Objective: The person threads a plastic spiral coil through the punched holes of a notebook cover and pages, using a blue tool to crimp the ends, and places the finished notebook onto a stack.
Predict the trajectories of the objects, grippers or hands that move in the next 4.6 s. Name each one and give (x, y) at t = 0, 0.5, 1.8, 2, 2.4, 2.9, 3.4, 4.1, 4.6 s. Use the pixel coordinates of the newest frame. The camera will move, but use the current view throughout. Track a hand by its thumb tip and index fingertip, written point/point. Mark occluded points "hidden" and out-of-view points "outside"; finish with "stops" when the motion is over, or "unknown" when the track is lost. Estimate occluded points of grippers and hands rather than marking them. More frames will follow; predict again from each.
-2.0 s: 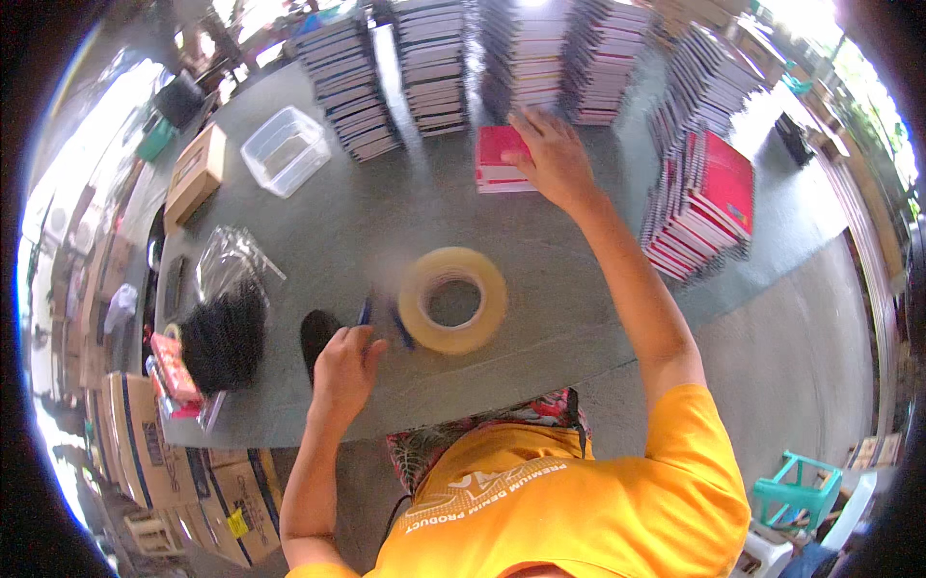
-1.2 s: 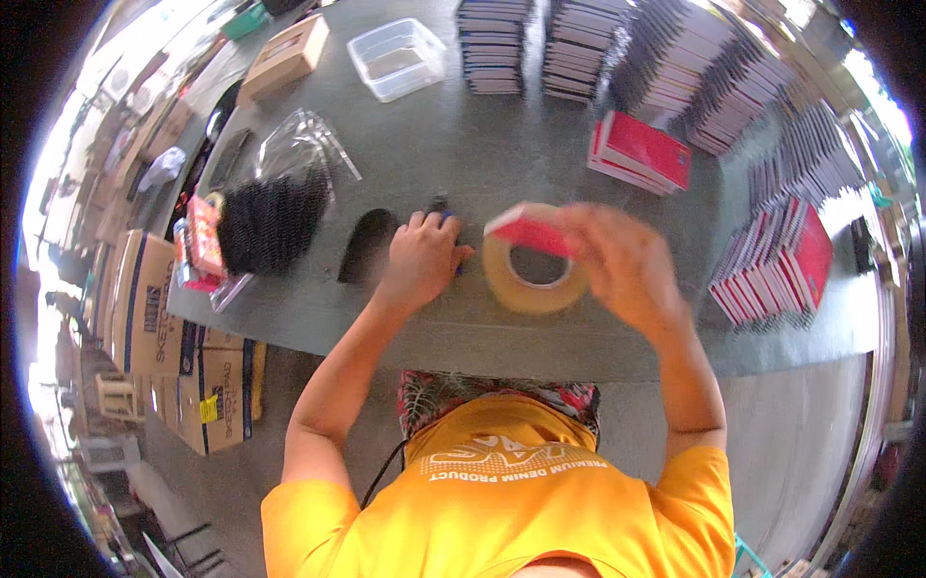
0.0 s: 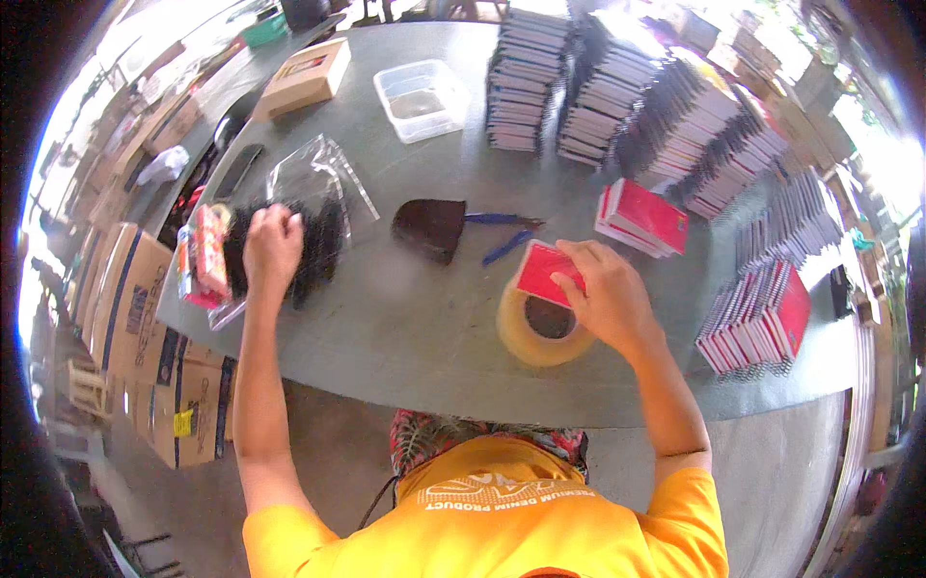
red notebook: (557, 277) (548, 283) (581, 296) (579, 296) (581, 294) (589, 298) (571, 274) (567, 282) (563, 284)
black rubber pad: (430, 228) (430, 228) (430, 228) (430, 228) (430, 228) (430, 228) (365, 147) (481, 254) (511, 238)
black spiral coil: (282, 220) (338, 207) (513, 282) (511, 279) (505, 275) (515, 279) (490, 234) (507, 255) (528, 260)
left hand: (292, 217)/(281, 220) (338, 211)/(338, 159) (527, 290)/(524, 281) (522, 276)/(518, 265) (497, 288)/(499, 274) (515, 262)/(523, 229) (359, 131)/(326, 96) (472, 240)/(461, 213) (500, 233)/(504, 181)
right hand: (563, 271)/(561, 253) (544, 280)/(548, 270) (538, 287)/(548, 288) (539, 291)/(540, 282) (534, 286)/(534, 263) (542, 292)/(543, 276) (600, 286)/(602, 266) (589, 292)/(585, 272) (572, 294)/(568, 275)

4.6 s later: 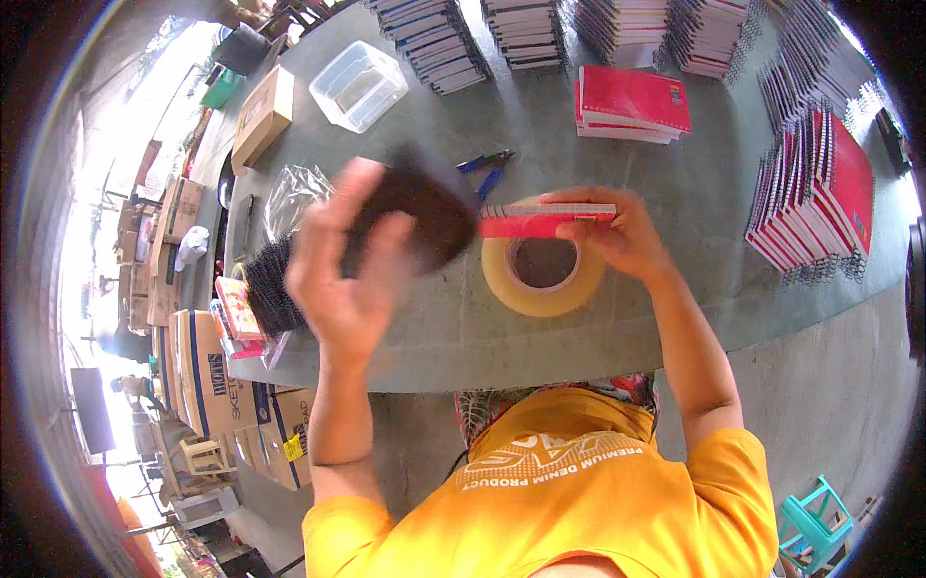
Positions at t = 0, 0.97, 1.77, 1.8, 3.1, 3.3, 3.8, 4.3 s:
black rubber pad: (412, 217) (460, 218) (477, 203) (464, 182) (430, 296) stops
black spiral coil: (489, 211) (515, 227) (541, 219) (531, 221) (545, 201) (550, 191) (549, 202) hidden
left hand: (400, 216)/(369, 167) (431, 216)/(418, 165) (488, 227)/(494, 177) (478, 213)/(478, 159) (523, 220)/(538, 188) (537, 203)/(543, 175) (546, 214)/(563, 183) (573, 217)/(581, 202)
right hand: (555, 230)/(544, 209) (549, 231)/(540, 211) (551, 238)/(534, 212) (550, 239)/(532, 213) (554, 228)/(548, 202) (563, 211)/(557, 192) (563, 223)/(554, 207) (563, 223)/(556, 209)

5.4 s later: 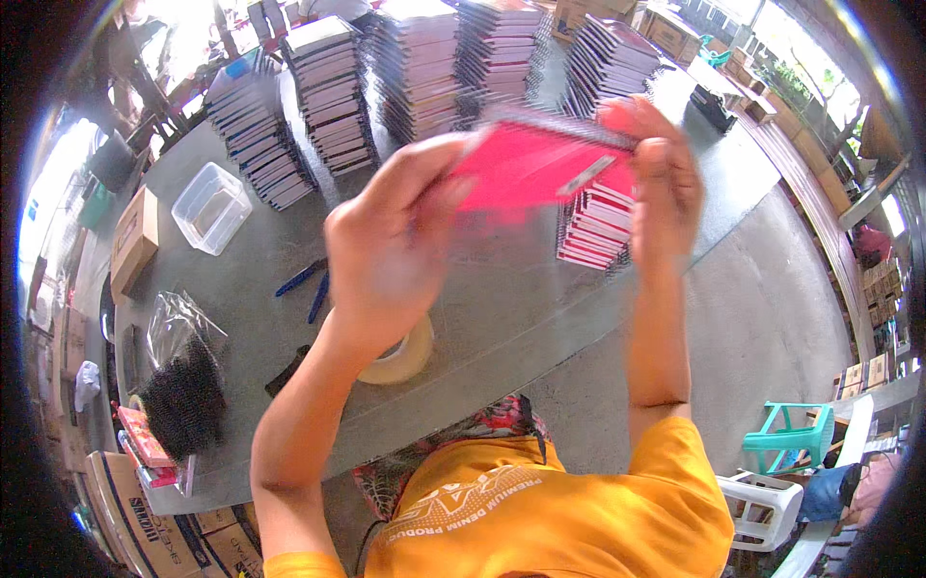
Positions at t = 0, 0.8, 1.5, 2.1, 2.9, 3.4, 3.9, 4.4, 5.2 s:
red notebook: (543, 163) (628, 154) (631, 163) stops
red notebook: (426, 177) (426, 177) (421, 169) (358, 314) (338, 315) (340, 316) (347, 312) stops
black spiral coil: (557, 127) (593, 145) (608, 159) stops
black spiral coil: hidden hidden hidden (203, 367) (286, 335) (286, 338) (293, 343) (296, 339) (297, 332)
left hand: (458, 186)/(466, 145) (600, 216)/(630, 191) (220, 383)/(211, 398) (215, 379)/(208, 368) (293, 343)/(282, 317) (290, 335)/(280, 323) (294, 344)/(289, 333) (298, 337)/(297, 339) (304, 338)/(298, 333)
right hand: (647, 141)/(630, 106) (662, 187)/(666, 161) (446, 189)/(430, 176) (357, 309)/(348, 298) (330, 303)/(318, 296) (339, 302)/(322, 300) (329, 327)/(313, 316) (325, 329)/(317, 319) (329, 313)/(316, 305)

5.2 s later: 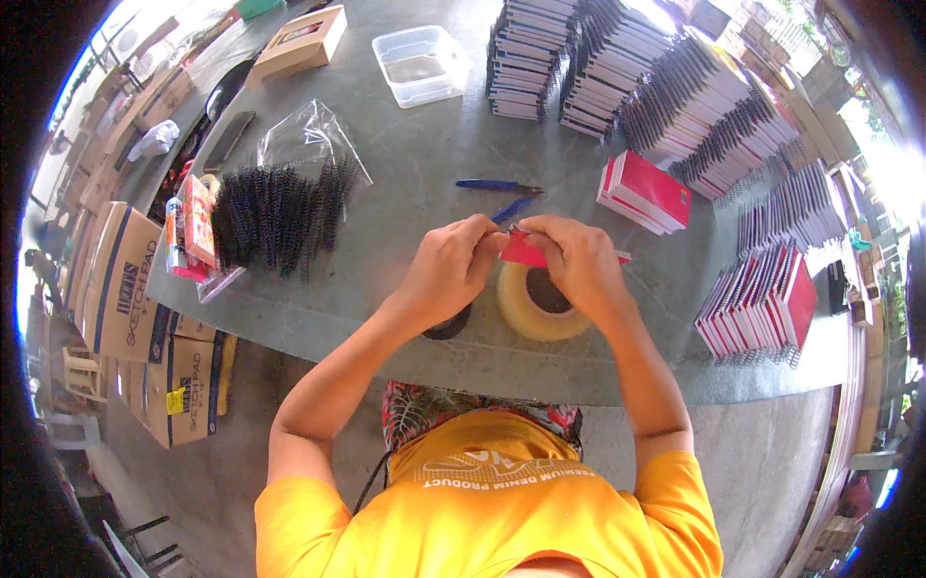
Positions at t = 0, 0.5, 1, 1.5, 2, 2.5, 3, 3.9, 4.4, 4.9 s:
black rubber pad: (446, 309) (446, 309) (446, 309) (446, 309) (446, 309) (446, 309) (482, 249) (527, 232) (541, 170) (558, 185)
black spiral coil: (495, 234) (494, 237) (488, 234) (497, 236) (490, 234) (501, 236) (507, 195) (538, 233) (529, 217) (537, 240)
left hand: (499, 245)/(494, 235) (495, 245)/(488, 234) (487, 236)/(488, 223) (495, 247)/(498, 235) (470, 242)/(484, 225) (476, 273)/(466, 257) (463, 244)/(449, 195) (494, 240)/(526, 198) (510, 194)/(522, 136) (513, 184)/(532, 129)
right hand: (535, 239)/(526, 224) (532, 244)/(524, 231) (526, 240)/(519, 228) (527, 239)/(522, 227) (521, 248)/(520, 232) (519, 237)/(522, 221) (601, 245)/(600, 227) (579, 260)/(579, 243) (586, 258)/(587, 240) (571, 260)/(574, 242)

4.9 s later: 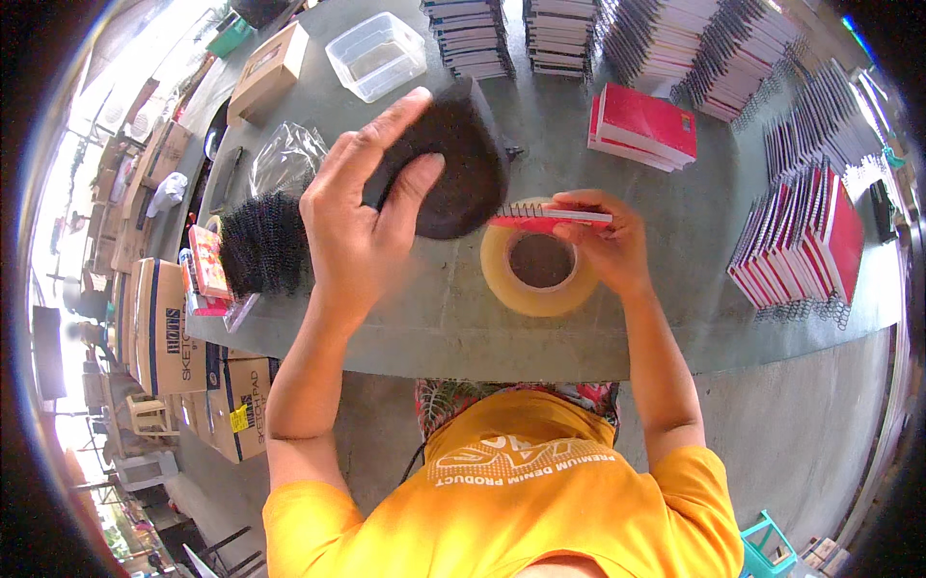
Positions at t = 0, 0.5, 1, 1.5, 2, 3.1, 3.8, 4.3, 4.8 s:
red notebook: (547, 220) (551, 222) (571, 219) (573, 215) (528, 209) (556, 224) (534, 243) (526, 252) (891, 193)
black rubber pad: (441, 163) (492, 231) (527, 219) (528, 194) (414, 303) stops
black spiral coil: (511, 211) (540, 207) (534, 202) (528, 197) (520, 191) (559, 215) (538, 206) (534, 206) (681, 205)
left hand: (431, 168)/(424, 103) (475, 214)/(483, 162) (504, 216)/(525, 167) (528, 229)/(554, 187) (406, 259)/(411, 234) (580, 235)/(572, 219) (543, 223)/(564, 205) (548, 220)/(555, 197) (514, 194)/(514, 164)
right hand: (554, 225)/(554, 205) (551, 233)/(549, 210) (556, 232)/(546, 209) (553, 229)/(540, 208) (564, 221)/(553, 194) (549, 237)/(538, 216) (557, 230)/(548, 220) (562, 243)/(555, 216) (866, 234)/(872, 209)

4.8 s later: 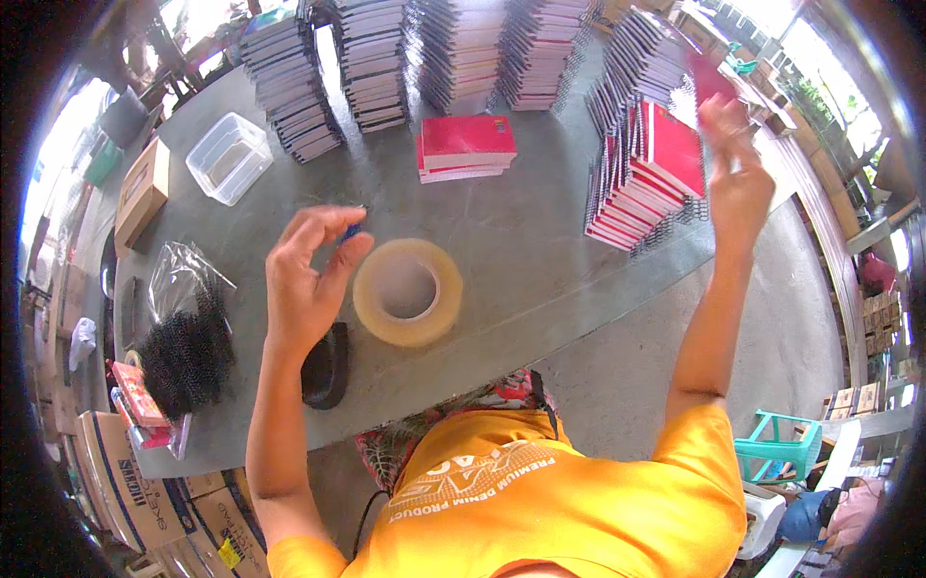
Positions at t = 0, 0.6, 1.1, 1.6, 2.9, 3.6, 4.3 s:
red notebook: (710, 84) (683, 151) stops
red notebook: (467, 137) (467, 137) (474, 133) (397, 252) (398, 267) (384, 258) (404, 247)
black rubber pad: (324, 366) (324, 366) (324, 366) (324, 366) (324, 366) (324, 366) (303, 285)
black spiral coil: (513, 191) (656, 144) stops
black spiral coil: hidden hidden hidden (214, 335) (334, 282) (331, 263) (349, 239)
left hand: (360, 241)/(353, 216) (336, 297)/(333, 280) (234, 343)/(226, 352) (212, 328)/(209, 334) (341, 278)/(336, 273) (321, 345)/(297, 324) (298, 286)/(279, 260)
right hand: (699, 133)/(698, 109) (477, 142)/(466, 124) (492, 154)/(481, 143) (411, 243)/(394, 236) (379, 270)/(372, 261) (358, 263)/(348, 236) (412, 241)/(403, 226)

